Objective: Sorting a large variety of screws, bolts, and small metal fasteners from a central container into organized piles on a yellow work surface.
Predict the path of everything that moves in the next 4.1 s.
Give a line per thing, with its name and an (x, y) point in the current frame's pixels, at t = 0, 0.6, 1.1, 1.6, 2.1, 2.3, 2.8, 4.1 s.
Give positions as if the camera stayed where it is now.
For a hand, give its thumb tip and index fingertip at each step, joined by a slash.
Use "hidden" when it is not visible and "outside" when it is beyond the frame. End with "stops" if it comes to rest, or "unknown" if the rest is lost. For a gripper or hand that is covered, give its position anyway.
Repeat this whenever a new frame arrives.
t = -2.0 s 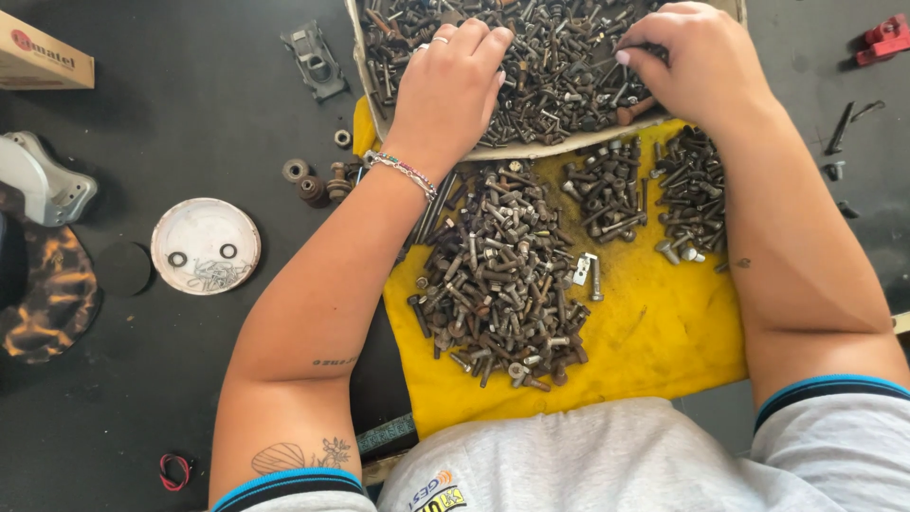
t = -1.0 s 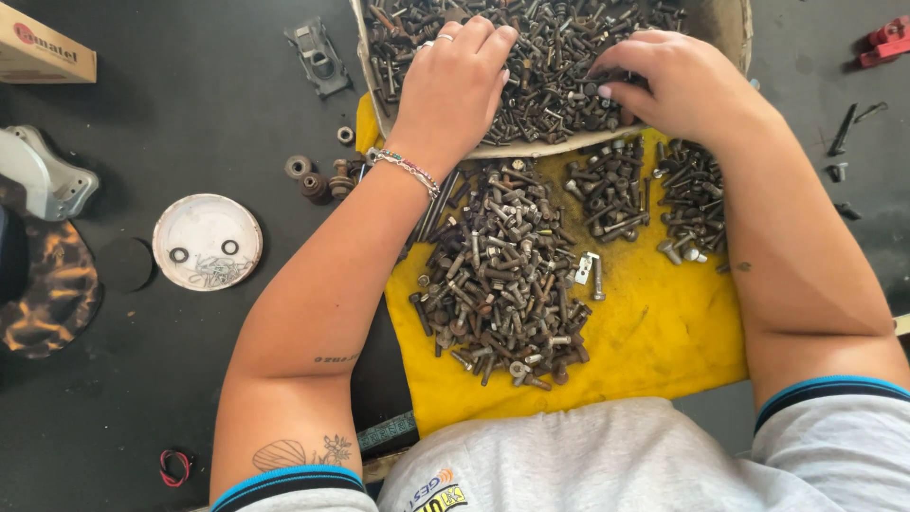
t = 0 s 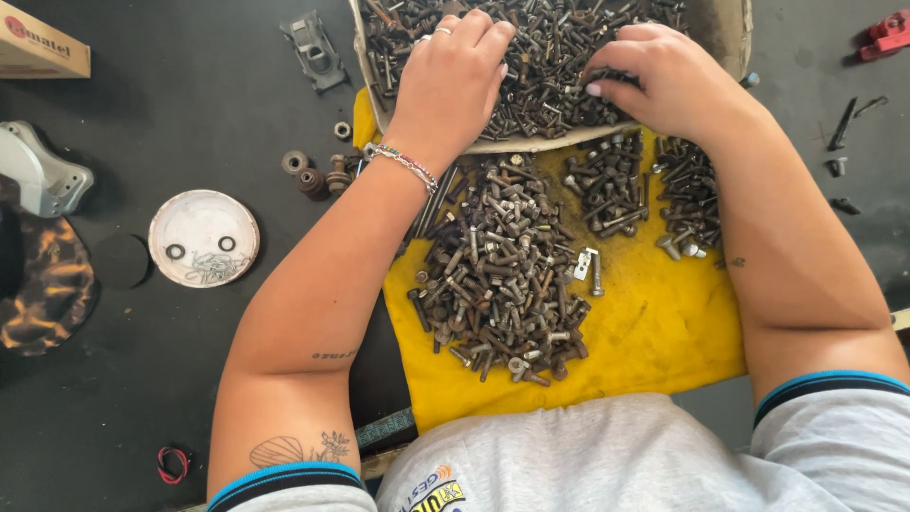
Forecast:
small bunch of dark bolts: (611, 75) (620, 62) (609, 77) (626, 89) (622, 92) (620, 88) (637, 68) (595, 94)
left hand: (499, 64)/(506, 29) (500, 63)/(507, 32) (565, 113)/(578, 38) (523, 42)/(530, 41) (527, 59)/(533, 55) (501, 83)/(493, 69) (446, 133)/(428, 133) (564, 86)/(574, 93)
right hand: (593, 89)/(590, 72) (599, 75)/(596, 60) (579, 103)/(579, 73) (600, 117)/(601, 81) (601, 115)/(598, 84) (602, 117)/(599, 100) (605, 93)/(609, 86) (573, 117)/(575, 97)

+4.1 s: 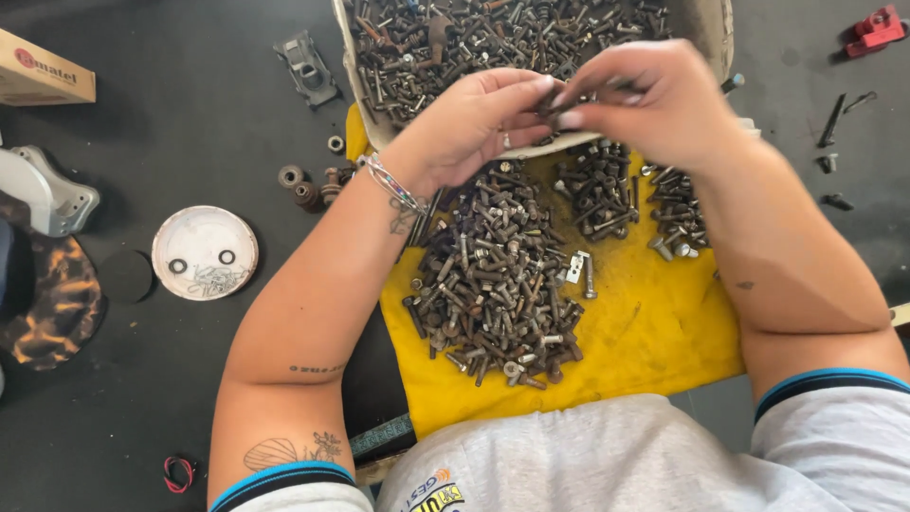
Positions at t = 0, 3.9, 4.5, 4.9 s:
left hand: (549, 91)/(560, 97) (452, 383)/(448, 321) (485, 359)/(494, 288) (491, 87)/(480, 47)
right hand: (560, 120)/(562, 100) (544, 72)/(567, 52) (587, 25)/(611, 19) (599, 22)/(606, 6)

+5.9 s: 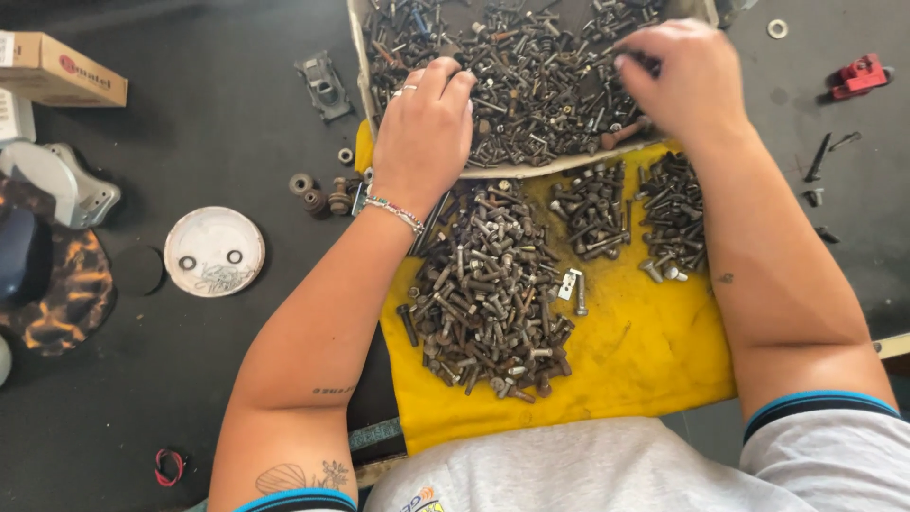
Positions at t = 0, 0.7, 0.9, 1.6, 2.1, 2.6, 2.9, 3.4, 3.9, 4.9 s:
right hand: (627, 54)/(622, 44) (647, 50)/(648, 38) (679, 19)/(672, 11) (686, 21)/(687, 23) (646, 56)/(676, 64) (663, 58)/(667, 95) (654, 60)/(665, 88) (651, 60)/(663, 90) (657, 56)/(658, 88) (561, 310)/(563, 295)

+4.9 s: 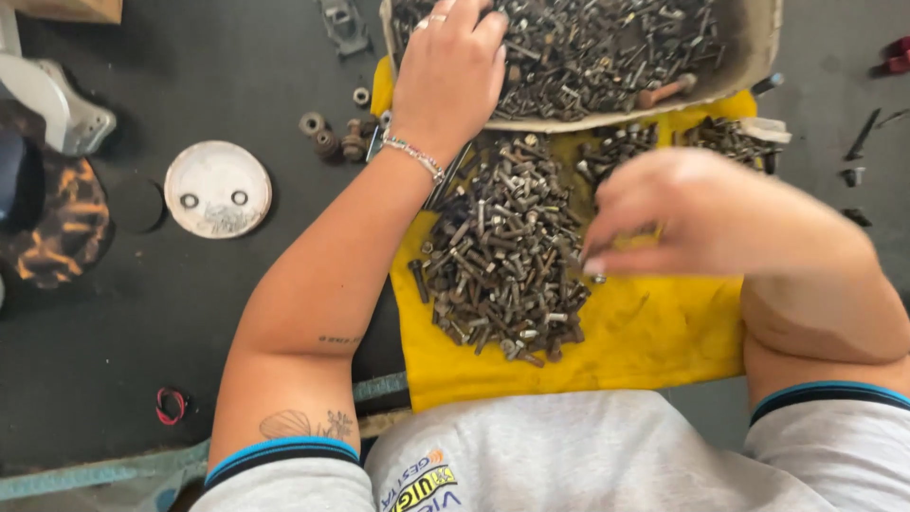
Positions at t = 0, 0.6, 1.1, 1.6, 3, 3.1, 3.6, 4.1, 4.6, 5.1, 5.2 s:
left hand: (502, 40)/(498, 23) (498, 43)/(484, 50) unknown
right hand: (589, 272)/(591, 257) (558, 279)/(581, 277) (604, 214)/(612, 202) (692, 21)/(701, 28) (610, 86)/(601, 75) (596, 100)/(596, 88) (578, 104)/(589, 89) (629, 33)/(635, 30) (642, 54)/(625, 59) (612, 56)/(589, 49) (636, 77)/(600, 66)

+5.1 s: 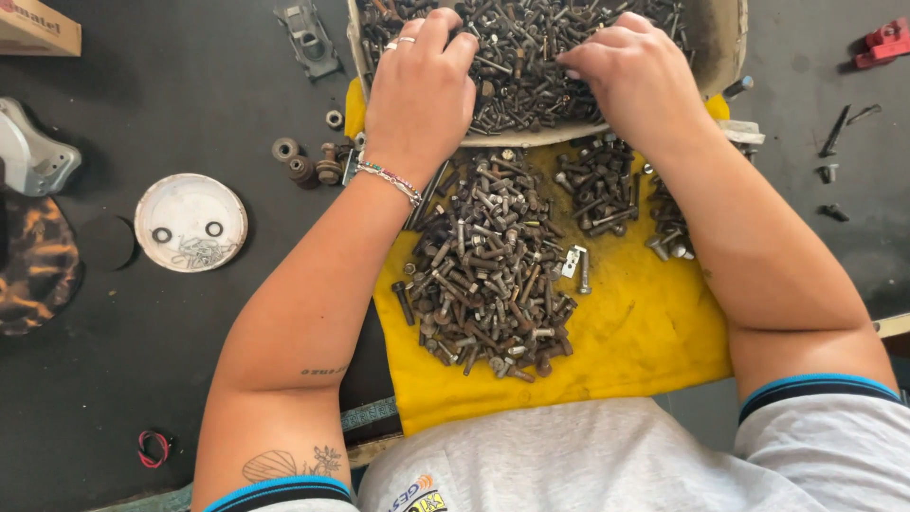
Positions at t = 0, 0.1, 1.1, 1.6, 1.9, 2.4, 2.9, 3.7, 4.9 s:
left hand: (454, 70)/(465, 51) (453, 72)/(465, 53) (423, 52)/(450, 6) (388, 17)/outside (426, 34)/outside (416, 85)/(450, 85) (440, 68)/(444, 76) (440, 264)/(452, 275) (439, 133)/(438, 112)
right hand: (586, 68)/(563, 62) (611, 87)/(575, 78) (533, 49)/(506, 44) (534, 34)/(502, 33) (543, 66)/(516, 58) (603, 151)/(595, 146) (622, 180)/(600, 182) (631, 154)/(603, 163) (627, 161)/(604, 168)

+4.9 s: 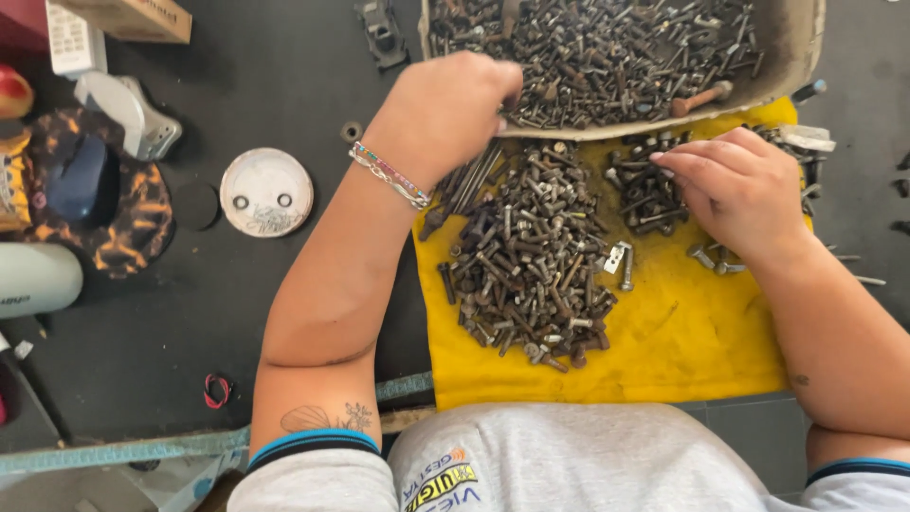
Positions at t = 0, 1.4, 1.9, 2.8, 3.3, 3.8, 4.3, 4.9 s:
long thin dark screw: hidden hidden hidden hidden (569, 149) (612, 130) (618, 140) (590, 147)
dark pointed screw: hidden hidden hidden hidden (580, 22) (593, 57) (594, 67) (592, 54)
left hand: (497, 122)/(498, 102) (517, 59)/(517, 44) (514, 66)/(506, 57) (517, 59)/(504, 54) (585, 41)/outside (600, 67)/(638, 5) (602, 75)/(642, 18) (602, 70)/(608, 16)
right hand: (682, 158)/(657, 164) (661, 142)/(644, 136) (588, 25)/(575, 27) (581, 49)/(568, 38) (581, 107)/(547, 89) (614, 99)/(578, 114) (614, 107)/(577, 122) (597, 93)/(597, 123)

